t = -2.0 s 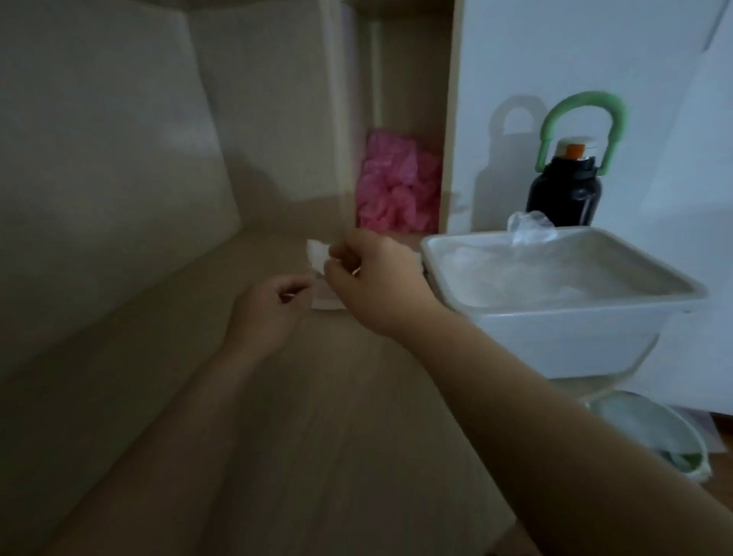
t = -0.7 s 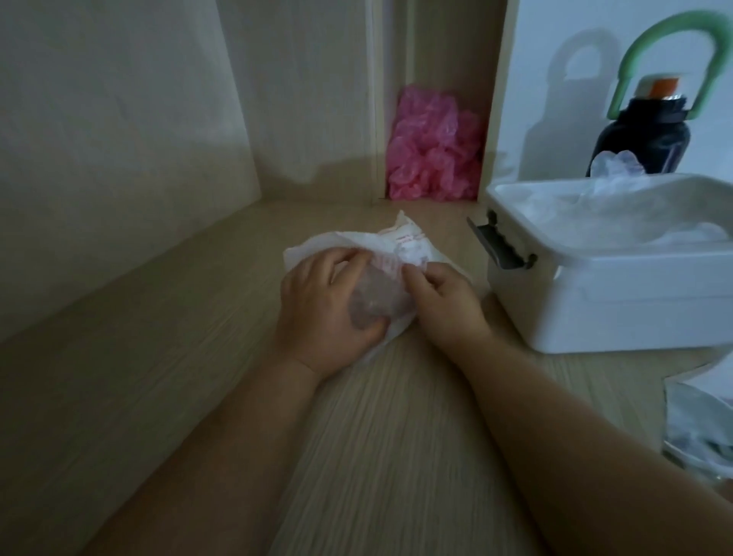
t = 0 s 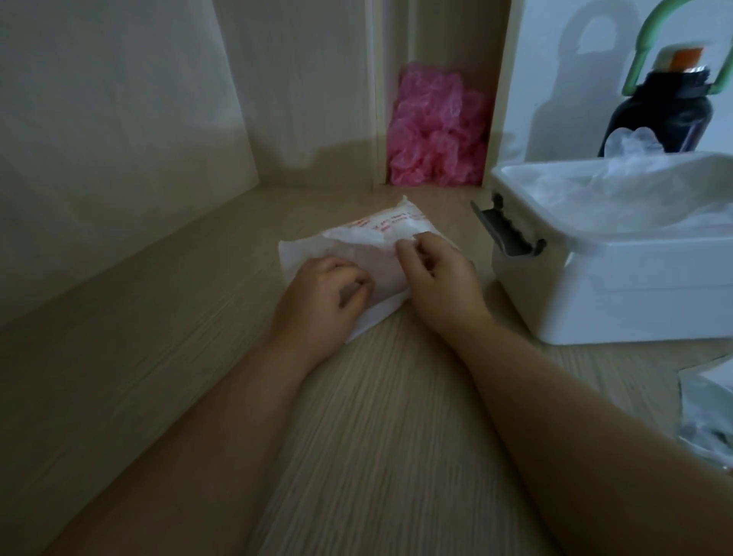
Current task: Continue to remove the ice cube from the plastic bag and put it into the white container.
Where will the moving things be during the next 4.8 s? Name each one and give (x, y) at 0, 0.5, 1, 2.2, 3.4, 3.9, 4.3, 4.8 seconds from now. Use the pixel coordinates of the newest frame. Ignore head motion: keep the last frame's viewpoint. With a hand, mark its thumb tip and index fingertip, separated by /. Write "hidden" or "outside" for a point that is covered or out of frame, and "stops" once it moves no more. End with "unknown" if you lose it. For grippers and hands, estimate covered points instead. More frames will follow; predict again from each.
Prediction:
white plastic bag with red print: (369, 250) (366, 234) (366, 236) (368, 251) (391, 240) (385, 242) (386, 240) (392, 237)
left hand: (368, 283)/(369, 286) (338, 247)/(338, 248) (361, 277)/(341, 244) (329, 241)/(338, 246) (355, 282)/(365, 271) (345, 258)/(349, 263) (366, 284)/(347, 268) (366, 261)/(363, 254)
right hand: (398, 241)/(401, 265) (421, 229)/(406, 216) (386, 262)/(415, 205) (362, 282)/(385, 228) (402, 249)/(400, 272) (408, 244)/(407, 276) (395, 248)/(389, 261) (380, 261)/(376, 259)

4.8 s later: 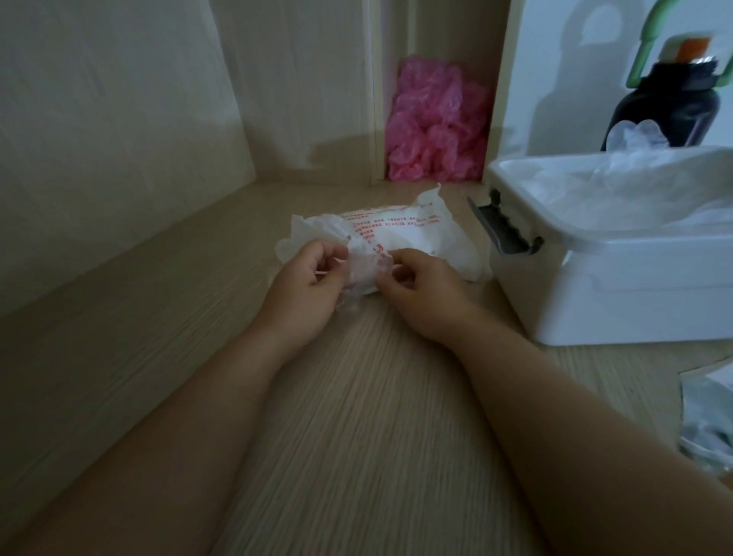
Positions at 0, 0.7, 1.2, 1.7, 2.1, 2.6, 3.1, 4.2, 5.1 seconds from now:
white plastic bag with red print: (387, 234) (391, 234) (389, 234) (392, 234) (378, 236) (392, 243) (392, 243) (392, 243) (360, 234)
clear disposable plastic glove: hidden (337, 253) (326, 256) (316, 261) (301, 237) (324, 205) (489, 57) (624, 215) hidden
left hand: (359, 258)/(356, 251) (305, 232)/(324, 239) (345, 264)/(339, 263) (316, 282)/(320, 264) (260, 208)/(271, 215) (275, 95)/(286, 116) (423, 68)/(417, 63) (584, 229)/(575, 219) (329, 271)/(314, 242)
right hand: (374, 258)/(370, 256) (403, 240)/(400, 250) (388, 244)/(384, 259) (405, 241)/(403, 255) (382, 233)/(378, 236) (341, 126)/(353, 148) (605, 11)/(602, 16) (674, 233)/(645, 205) (353, 248)/(361, 200)

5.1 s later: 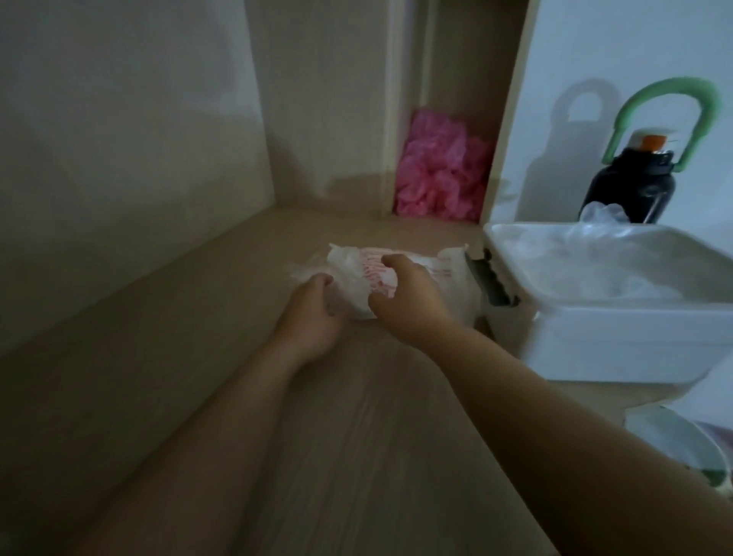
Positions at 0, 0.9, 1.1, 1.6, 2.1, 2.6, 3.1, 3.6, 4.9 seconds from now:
white plastic bag with red print: (376, 275) (383, 269) (384, 271) (392, 272) (411, 274) (411, 274) (411, 274) (411, 274) (376, 271)
clear disposable plastic glove: hidden hidden hidden (332, 276) (345, 251) (456, 174) (607, 261) (591, 277) hidden
left hand: (347, 302)/(335, 275) (351, 291)/(349, 294) (349, 283)/(348, 288) (301, 261)/(304, 265) (337, 188)/(330, 182) (379, 140)/(341, 83) (578, 278)/(557, 284) (547, 287)/(561, 290) (347, 297)/(334, 277)
right hand: (370, 287)/(379, 247) (383, 281)/(389, 278) (388, 283)/(389, 267) (398, 286)/(391, 294) (359, 176)/(373, 188) (504, 167)/(495, 166) (660, 273)/(691, 231) (627, 303)/(606, 288) (380, 272)/(377, 276)

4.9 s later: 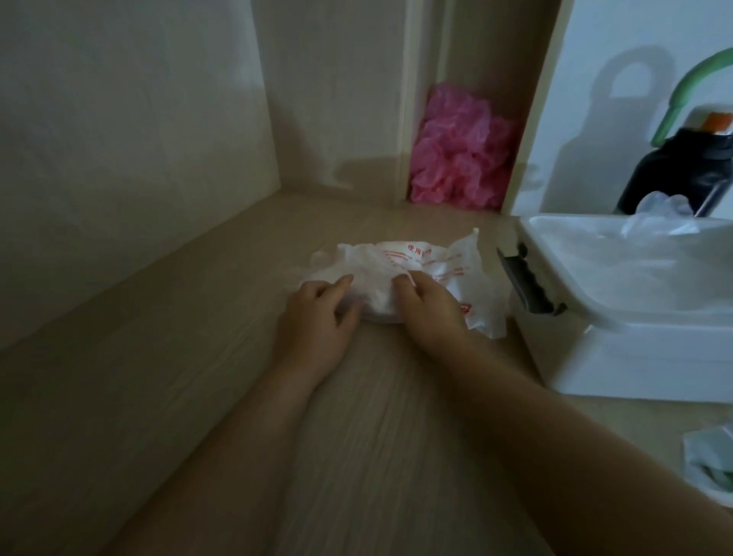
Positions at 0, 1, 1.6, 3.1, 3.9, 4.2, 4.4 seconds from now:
white plastic bag with red print: (395, 269) (399, 272) (398, 272) (441, 367) stops
clear disposable plastic glove: hidden hidden hidden (375, 300) (579, 177) (678, 161) (725, 103)
left hand: (361, 298)/(347, 274) (345, 283)/(342, 277) (353, 290)/(350, 291) (346, 254)/(381, 306) (662, 187)/(609, 186) (586, 169)/(603, 191) (628, 131)/(658, 157)
right hand: (399, 270)/(394, 273) (408, 276)/(404, 303) (401, 278)/(396, 296) (397, 221)/(416, 264) (640, 71)/(605, 144) outside outside

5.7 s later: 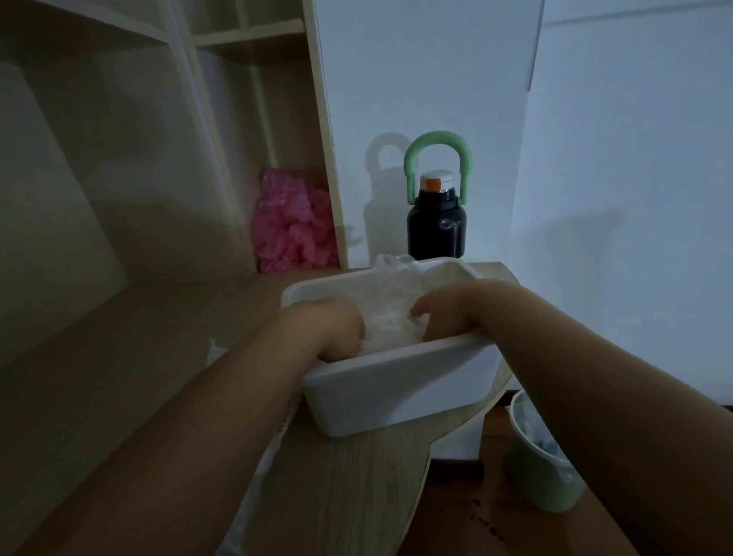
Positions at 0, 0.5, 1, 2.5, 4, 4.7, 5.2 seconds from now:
white plastic bag with red print: (269, 447) (269, 447) (218, 422) (206, 367) (211, 379) (191, 396) (191, 396)
clear disposable plastic glove: hidden hidden hidden hidden (91, 412) (94, 372) (331, 275)
left hand: (359, 338)/(360, 336) (246, 341)/(257, 329) (198, 538)/(200, 498) (193, 422)/(194, 424) (5, 399)/(33, 391) (69, 307)/(76, 341) (193, 243)/(172, 220)
right hand: (415, 342)/(408, 315) (284, 297)/(283, 290) (220, 480)/(226, 427) (188, 428)/(190, 389) (201, 421)/(218, 369) (131, 333)/(129, 348) (385, 239)/(379, 255)

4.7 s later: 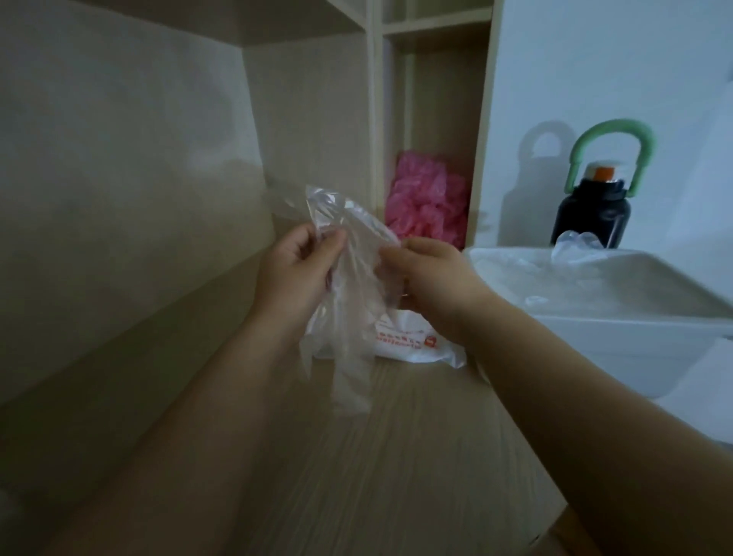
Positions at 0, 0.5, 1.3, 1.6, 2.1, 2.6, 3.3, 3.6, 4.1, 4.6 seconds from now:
white plastic bag with red print: (399, 338) (399, 338) (399, 338) (399, 338) (399, 338) (373, 315) (394, 333) stops
clear disposable plastic glove: (349, 281) (517, 241) (556, 297) (553, 291) hidden hidden hidden hidden hidden hidden
clear disposable plastic glove: hidden hidden hidden hidden hidden hidden (328, 303) (352, 261) (436, 211) (516, 254)
left hand: (343, 227)/(342, 254) (408, 195)/(390, 176) (514, 308)/(516, 305) (532, 296)/(522, 263) (359, 277)/(359, 280) (351, 333)/(349, 323) (302, 279)/(314, 284) (344, 231)/(342, 233) (391, 211)/(396, 206) (511, 195)/(494, 183)
right hand: (378, 256)/(370, 268) (581, 213)/(570, 228) (590, 329)/(577, 310) (581, 300)/(577, 271) (387, 271)/(378, 263) (382, 356)/(376, 315) (336, 322)/(353, 280) (361, 231)/(355, 254) (469, 219)/(460, 217) (512, 238)/(481, 235)

